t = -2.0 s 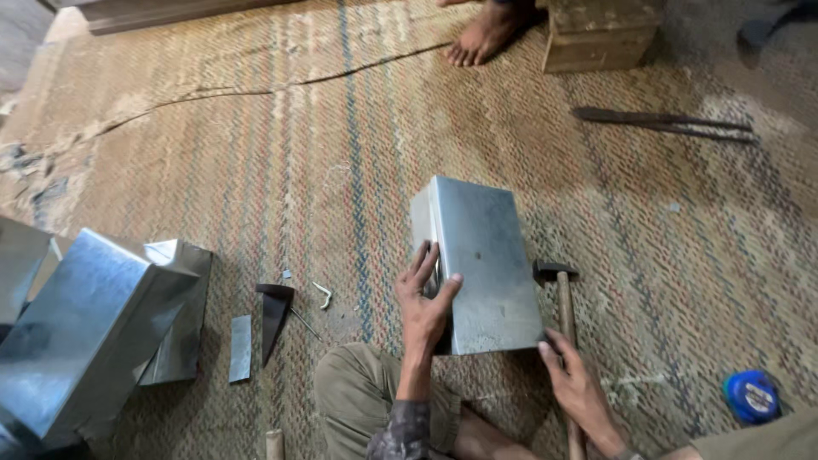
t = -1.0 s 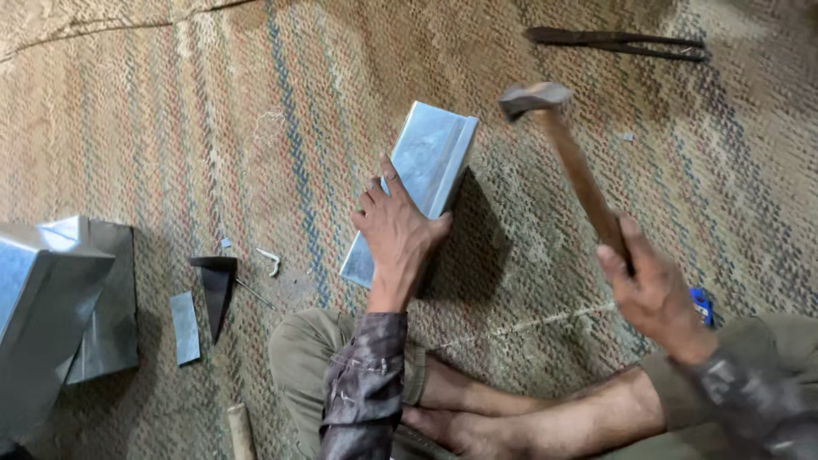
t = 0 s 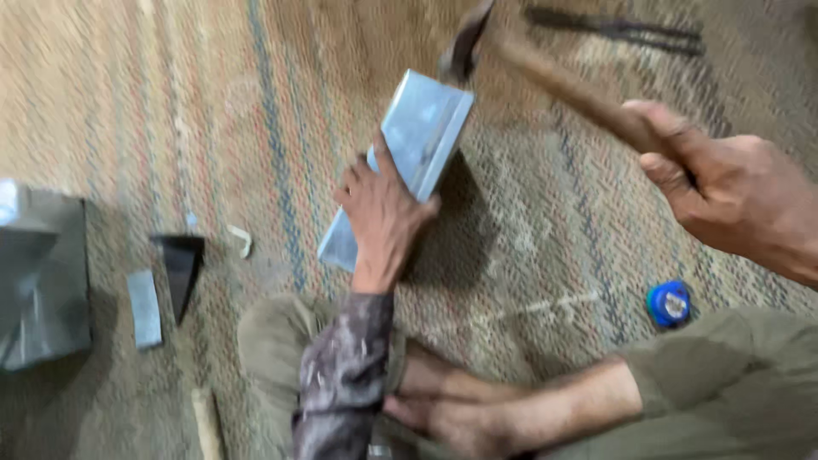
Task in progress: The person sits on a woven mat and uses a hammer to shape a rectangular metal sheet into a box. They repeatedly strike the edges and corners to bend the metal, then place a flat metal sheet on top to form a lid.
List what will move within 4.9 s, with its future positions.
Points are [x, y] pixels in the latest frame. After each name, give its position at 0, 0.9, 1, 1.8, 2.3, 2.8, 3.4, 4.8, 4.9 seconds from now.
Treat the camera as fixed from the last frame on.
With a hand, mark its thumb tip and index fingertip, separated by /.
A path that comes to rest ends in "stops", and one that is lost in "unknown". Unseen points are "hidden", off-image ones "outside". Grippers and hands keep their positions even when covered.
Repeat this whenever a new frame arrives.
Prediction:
rectangular sheet-metal box with lid: [400, 171] [402, 164] [402, 168] [412, 156] [401, 169] [407, 183] [403, 189] [395, 173] [383, 174]
wooden-handled hammer: [594, 109] [556, 182] [556, 186] [541, 197] [533, 211] [529, 230] [543, 234] [575, 335] [573, 336]
left hand: [432, 204]/[372, 132] [444, 194]/[377, 116] [439, 202]/[370, 122] [416, 241]/[353, 162] [400, 266]/[347, 180] [401, 256]/[349, 173] [417, 260]/[325, 233] [405, 260]/[311, 236] [384, 254]/[301, 234]
right hand: [630, 171]/[621, 113] [619, 231]/[604, 181] [610, 234]/[597, 184] [602, 242]/[576, 196] [588, 250]/[561, 208] [598, 280]/[569, 240] [632, 292]/[606, 256] [585, 363]/[589, 335] [582, 363]/[585, 334]

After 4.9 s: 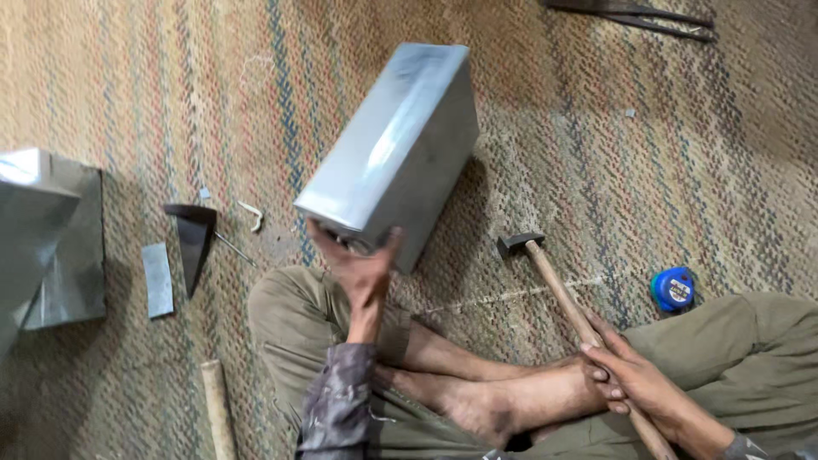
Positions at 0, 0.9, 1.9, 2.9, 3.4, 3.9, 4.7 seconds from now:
rectangular sheet-metal box with lid: [394, 151] [437, 199] [467, 208] stops
wooden-handled hammer: [578, 322] [555, 321] [567, 304] [605, 179] [610, 179] [624, 169] [608, 188]
left hand: [393, 230]/[311, 209] [384, 289]/[414, 282] [489, 240]/[466, 136] [501, 229]/[453, 169] [502, 230]/[454, 167] [506, 231]/[453, 168] [504, 222]/[454, 165]
right hand: [585, 348]/[590, 321] [565, 351]/[565, 325] [571, 357]/[583, 321] [638, 245]/[630, 190] [654, 237]/[643, 186] [657, 239]/[652, 185] [642, 254]/[628, 199]

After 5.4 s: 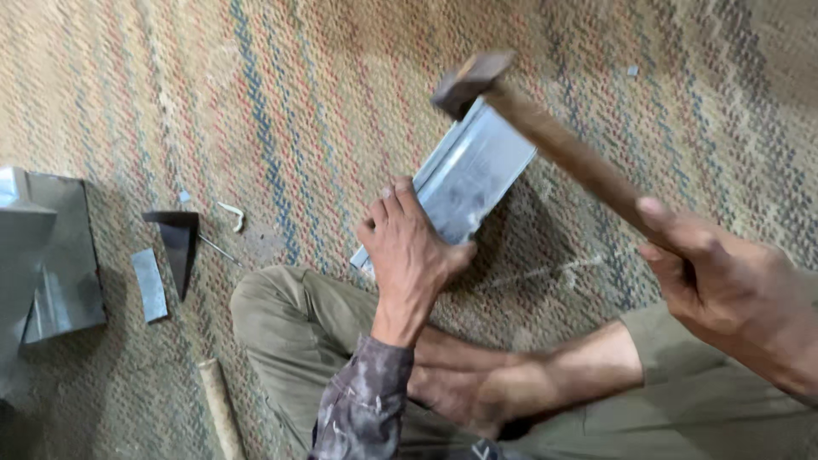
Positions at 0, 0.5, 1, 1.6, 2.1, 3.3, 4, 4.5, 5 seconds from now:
rectangular sheet-metal box with lid: [447, 194] [453, 184] [467, 177] [464, 181] [471, 184] [469, 182] [460, 186] [469, 182] [469, 190]
wooden-handled hammer: [591, 171] [556, 197] [539, 228] [586, 160] [676, 97] [644, 116] [645, 185] [524, 282] [567, 203]
left hand: [462, 247]/[402, 180] [473, 248]/[398, 176] [456, 264]/[385, 197] [456, 264]/[387, 198] [451, 268]/[387, 202] [447, 271]/[386, 205] [431, 301]/[317, 249] [443, 289]/[371, 239] [440, 293]/[372, 238]
right hand: [633, 254]/[627, 198] [613, 262]/[593, 200] [599, 293]/[569, 222] [643, 239]/[630, 175] [683, 151]/[678, 105] [654, 168]/[639, 132] [665, 261]/[676, 212] [600, 348]/[581, 299] [632, 277]/[632, 222]

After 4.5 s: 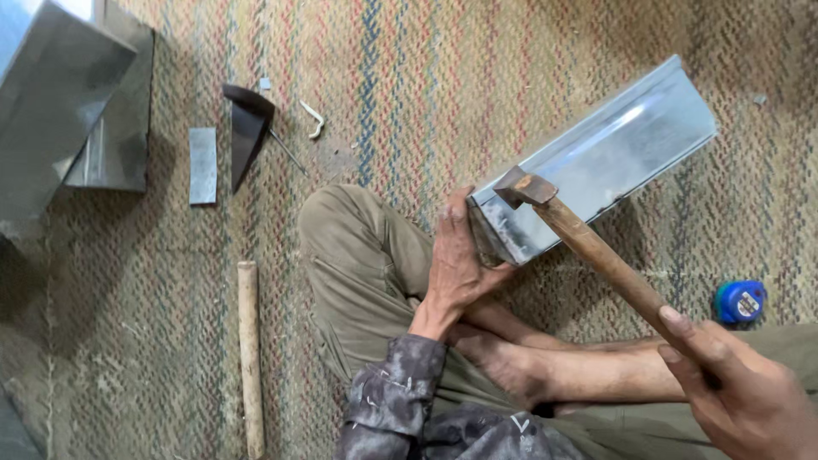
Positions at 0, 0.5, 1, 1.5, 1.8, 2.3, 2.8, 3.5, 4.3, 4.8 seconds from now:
rectangular sheet-metal box with lid: [591, 160] [584, 168] [553, 172] [555, 157] [569, 161] [559, 165] [615, 244] [613, 303] [596, 221] [557, 145]
wooden-handled hammer: [620, 275] [709, 208] [703, 217] [683, 223] stops
left hand: [515, 260]/[465, 189] [510, 263]/[465, 188] [497, 258]/[444, 191] [462, 238]/[512, 223] [466, 224]/[503, 201] [473, 176]/[457, 152] [554, 338]/[556, 315] [566, 452]/[574, 427] [519, 297]/[498, 204] [491, 221]/[429, 144]
right hand: [664, 358]/[664, 307] [731, 299]/[752, 246] [674, 229]/[696, 210] [685, 218]/[700, 198] [690, 211]/[691, 196] [643, 105]/[659, 100] [749, 187]/[716, 174] [715, 211]/[686, 202] [724, 195]/[700, 190] [618, 166]/[676, 130]

